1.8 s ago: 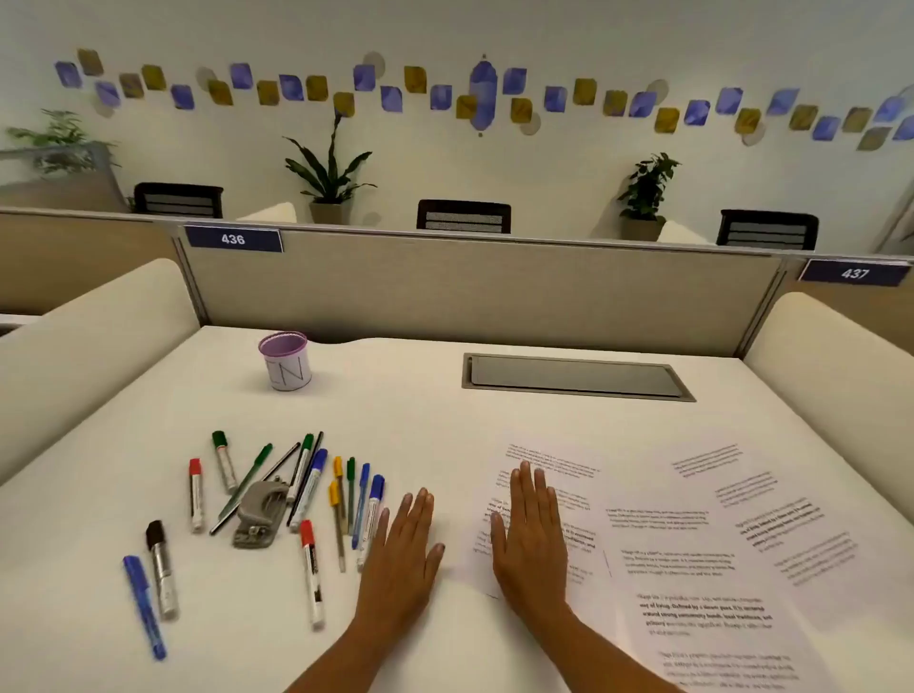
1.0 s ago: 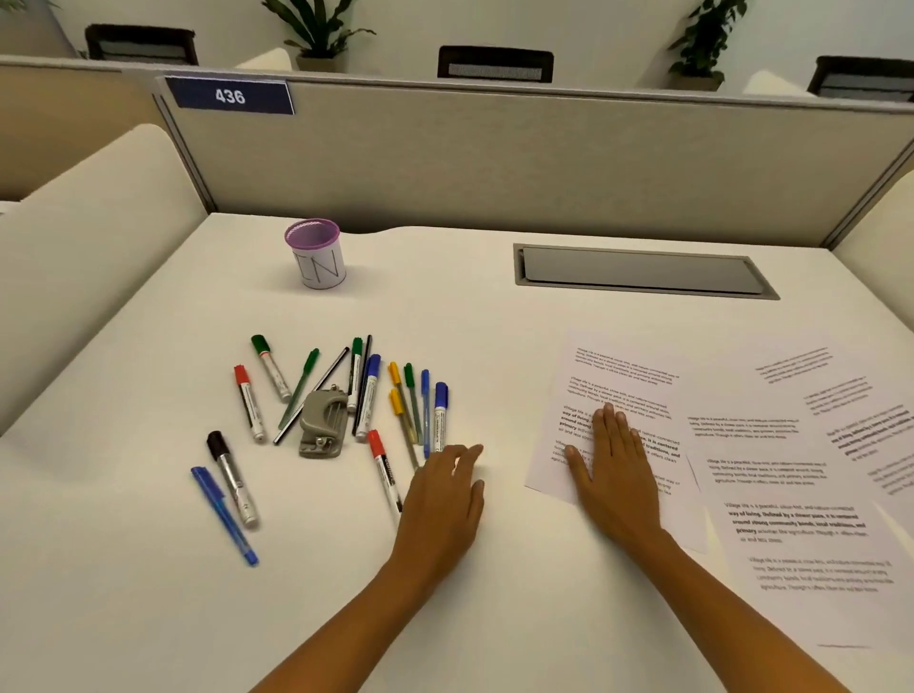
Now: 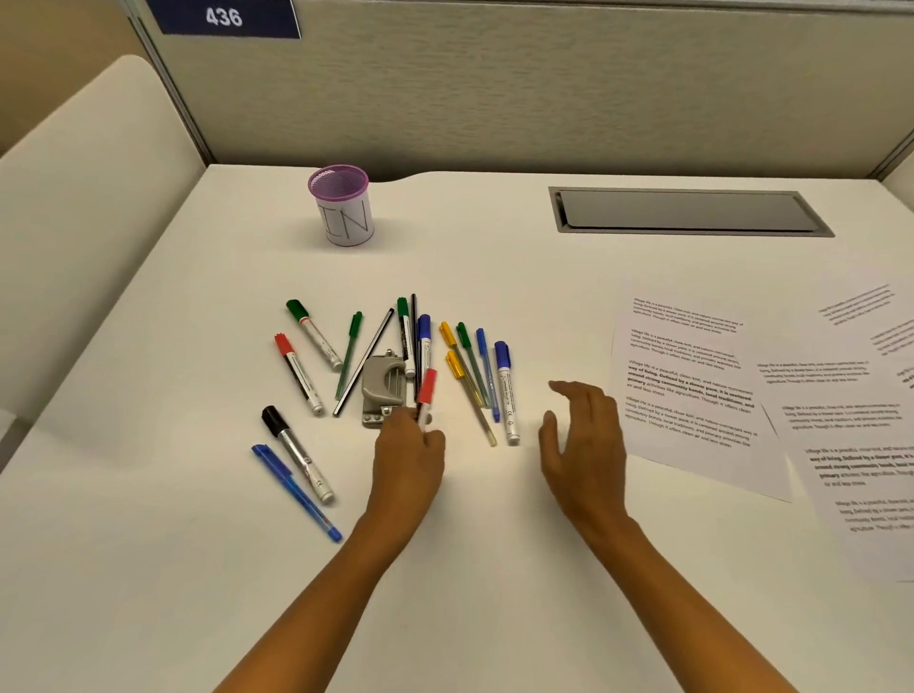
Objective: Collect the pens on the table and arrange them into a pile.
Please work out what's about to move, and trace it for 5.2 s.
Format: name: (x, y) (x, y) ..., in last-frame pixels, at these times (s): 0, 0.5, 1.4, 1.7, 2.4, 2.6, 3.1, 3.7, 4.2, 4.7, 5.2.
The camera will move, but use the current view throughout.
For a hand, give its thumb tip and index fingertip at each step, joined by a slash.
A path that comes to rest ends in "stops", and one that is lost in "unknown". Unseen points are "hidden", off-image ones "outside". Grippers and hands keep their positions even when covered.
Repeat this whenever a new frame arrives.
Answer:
bunch of markers and pens: (306, 400) (306, 400) (275, 437) (316, 447) (279, 410) (283, 396) (294, 364) (312, 344) (306, 333) (271, 325) (279, 347)
red-capped marker: (426, 400) (278, 430) (266, 428) (291, 414) (248, 383) (250, 372) (264, 342) hidden hidden hidden hidden
blue-capped marker: (507, 391) (506, 383) (427, 388) (338, 410) (284, 401) (288, 386) hidden hidden hidden hidden hidden
left hand: (432, 423)/(423, 415) (322, 446)/(269, 462) (282, 453)/(269, 460) (313, 416)/(332, 425) (286, 383)/(278, 389) (283, 368)/(264, 378) (282, 340)/(286, 355) (236, 361)/(237, 361) (250, 338)/(259, 336) (271, 307)/(258, 292) (301, 339)/(273, 304)
right hand: (550, 414)/(557, 384) (498, 400)/(522, 386) (440, 410)/(443, 408) (346, 439)/(351, 427) (333, 368)/(328, 341) (337, 338)/(358, 308) (285, 324)/(325, 327) (299, 339)/(321, 324) (278, 343)/(293, 329) (237, 331)/(247, 305) (261, 339)/(256, 329)

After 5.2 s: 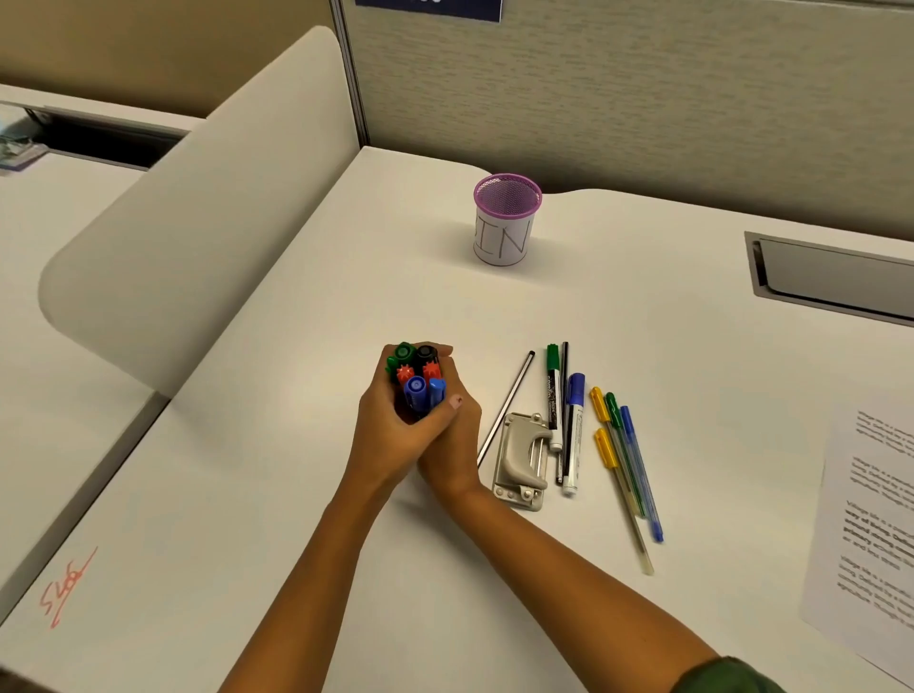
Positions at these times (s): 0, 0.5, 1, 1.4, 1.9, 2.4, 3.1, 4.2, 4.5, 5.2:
bunch of markers and pens: (416, 380) (402, 371) (402, 402) (411, 421) (421, 425) (425, 430) (428, 435) (440, 429) (450, 420) (492, 369)
bunch of yellow, green and blue pens: (598, 440) (598, 440) (589, 411) (601, 418) (629, 409) (694, 372) (708, 437) (705, 438) (690, 473) (676, 457)
left hand: (456, 396)/(434, 349) (435, 365)/(435, 350) (421, 376)/(421, 374) (428, 390)/(427, 390) (441, 392)/(441, 393) (444, 396)/(444, 395) (450, 398)/(450, 401) (465, 399)/(463, 397) (482, 400)/(463, 391) (506, 398)/(481, 375)
right hand: (408, 380)/(407, 369) (408, 398)/(429, 361) (557, 394)/(620, 388) (578, 413)/(634, 412) (610, 426)/(645, 414) (659, 350)/(681, 344) (674, 399)/(715, 399) (686, 430)/(708, 432) (666, 472)/(697, 497) (658, 474)/(674, 463)

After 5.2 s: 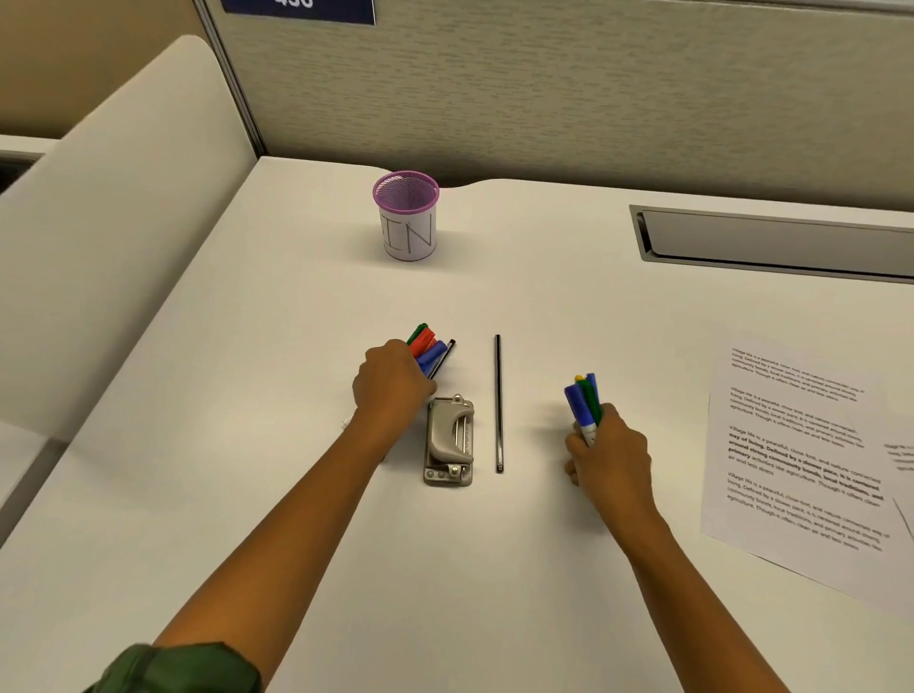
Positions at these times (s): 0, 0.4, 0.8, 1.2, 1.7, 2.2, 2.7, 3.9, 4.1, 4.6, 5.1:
bunch of markers and pens: (411, 360) (378, 402) (373, 422) (391, 430) (376, 421) (340, 390) (344, 417) (338, 433) (336, 433) (322, 429) (326, 408)
bunch of yellow, green and blue pens: (588, 414) (516, 379) (517, 392) (476, 382) (394, 400) hidden hidden hidden hidden hidden hidden
left hand: (428, 385)/(403, 368) (403, 379)/(396, 390) (394, 393)/(406, 392) (409, 384)/(415, 390) (345, 360)/(392, 383) (375, 396)/(360, 351) (398, 434)/(349, 381) (399, 437)/(309, 403) (398, 437)/(316, 393) (381, 418)/(307, 389) (374, 406)/(311, 371)
right hand: (571, 432)/(584, 420) (495, 387)/(522, 386) (498, 404)/(525, 406) (448, 370)/(447, 374) (326, 421)/(394, 395) (316, 432)/(345, 375) (326, 426)/(351, 381) (324, 444)/(334, 417) (323, 444)/(331, 420) (314, 450)/(321, 424) (304, 470)/(323, 413)

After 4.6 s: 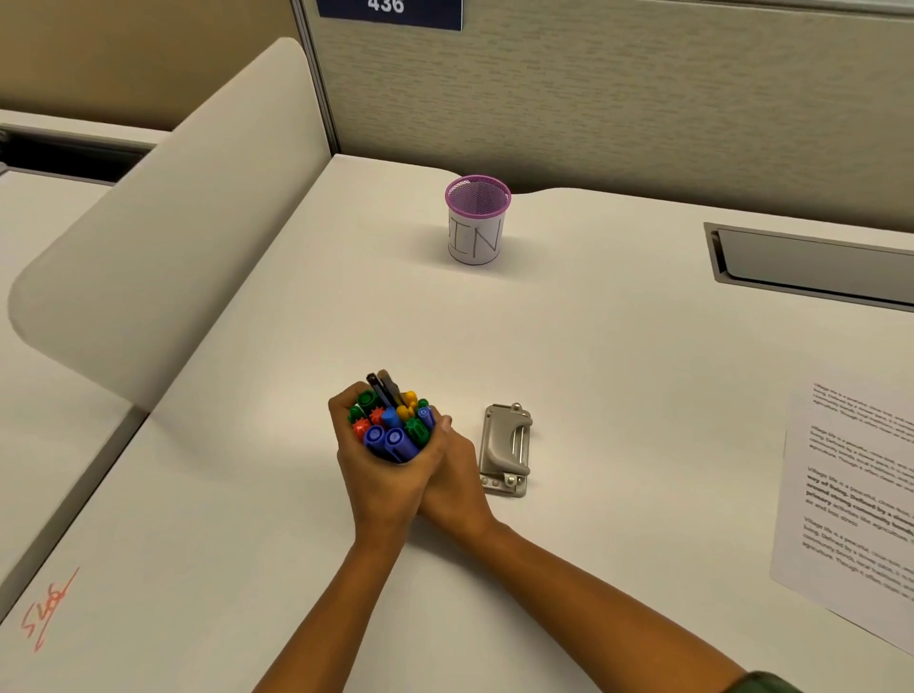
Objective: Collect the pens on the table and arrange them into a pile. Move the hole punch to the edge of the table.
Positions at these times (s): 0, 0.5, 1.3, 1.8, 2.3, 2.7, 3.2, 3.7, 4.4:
bunch of markers and pens: (391, 424) (395, 403) (338, 417) (320, 428) stops
gray metal hole punch: (504, 449) (504, 449) (504, 449) (504, 449) (504, 449) (504, 449) (504, 449) (506, 449) (524, 466)
left hand: (448, 420)/(380, 384) (440, 407)/(385, 367) (370, 405)/(324, 381) (390, 399)/(301, 371) (388, 418)/(299, 383) (394, 427)/(299, 383) (387, 424)/(294, 383) (393, 410)/(317, 365) (457, 458)/(439, 408)
right hand: (378, 444)/(384, 419) (368, 462)/(388, 408) (464, 471)/(479, 423) (461, 469)/(482, 417) (465, 468)/(485, 416) (464, 467)/(486, 417) (467, 466)/(489, 416) (473, 461)/(494, 412) (527, 483)/(505, 441)

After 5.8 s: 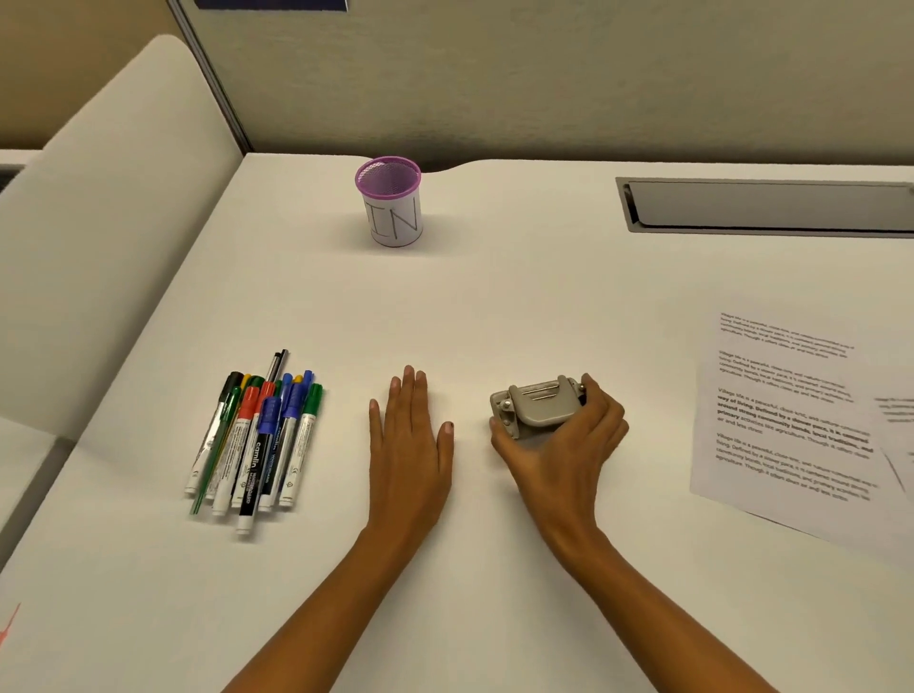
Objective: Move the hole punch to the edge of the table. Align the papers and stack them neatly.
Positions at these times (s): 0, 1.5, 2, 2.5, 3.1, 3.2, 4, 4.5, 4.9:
gray metal hole punch: (538, 407) (726, 240) stops
printed paper sheet: (793, 419) (793, 419) (793, 419) (793, 419) (793, 419) (793, 419) (793, 419) (793, 419) (773, 411)
printed paper sheet: (895, 436) (895, 436) (895, 436) (895, 436) (895, 436) (895, 436) outside (712, 395) (680, 395)
left hand: (441, 423)/(416, 371) (648, 361)/(624, 322) (645, 362)/(624, 323) (657, 373)/(634, 339) (725, 459)/(727, 413) (730, 459)/(729, 412) (716, 440)/(704, 405) (722, 410)/(704, 396) (727, 416)/(714, 405)
right hand: (493, 421)/(583, 377) (698, 238)/(765, 226) (705, 237)/(770, 209) (864, 308)/(885, 280) outside outside outside outside (854, 440)/(906, 418)

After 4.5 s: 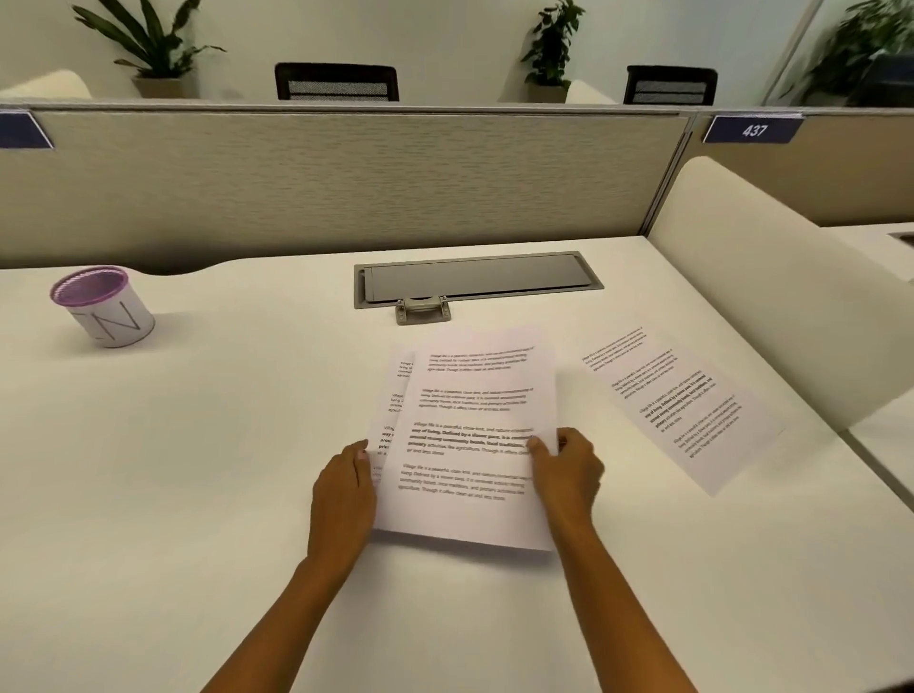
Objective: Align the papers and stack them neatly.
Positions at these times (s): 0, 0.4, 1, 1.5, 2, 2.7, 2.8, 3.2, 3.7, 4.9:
printed paper sheet: (396, 421) (443, 443) (511, 404) (657, 402) (646, 407) (561, 394) (542, 386) (465, 352) (442, 379) (434, 382)
printed paper sheet: (470, 437) (444, 441) (514, 400) (655, 405) (645, 411) (555, 401) (538, 394) (464, 357) (444, 384) (438, 384)
printed paper sheet: (673, 400) (673, 400) (673, 400) (673, 400) (648, 411) (566, 387) (548, 379) (465, 353) (442, 380) (435, 382)
left hand: (356, 453)/(363, 442) (362, 457)/(369, 449) (406, 460)/(408, 426) (431, 466)/(419, 424) (432, 467)/(422, 426) (434, 453)/(424, 419) (423, 431)/(413, 404) (380, 361)/(380, 350) (343, 364)/(344, 358) (356, 433)/(356, 418)
right hand: (535, 439)/(549, 438) (488, 457)/(519, 431) (580, 393)/(585, 383) (693, 379)/(710, 366) (684, 386)/(704, 376) (608, 375)/(610, 367) (594, 367)/(601, 359) (529, 382)/(566, 365) (521, 381)/(517, 372) (512, 430)/(506, 419)

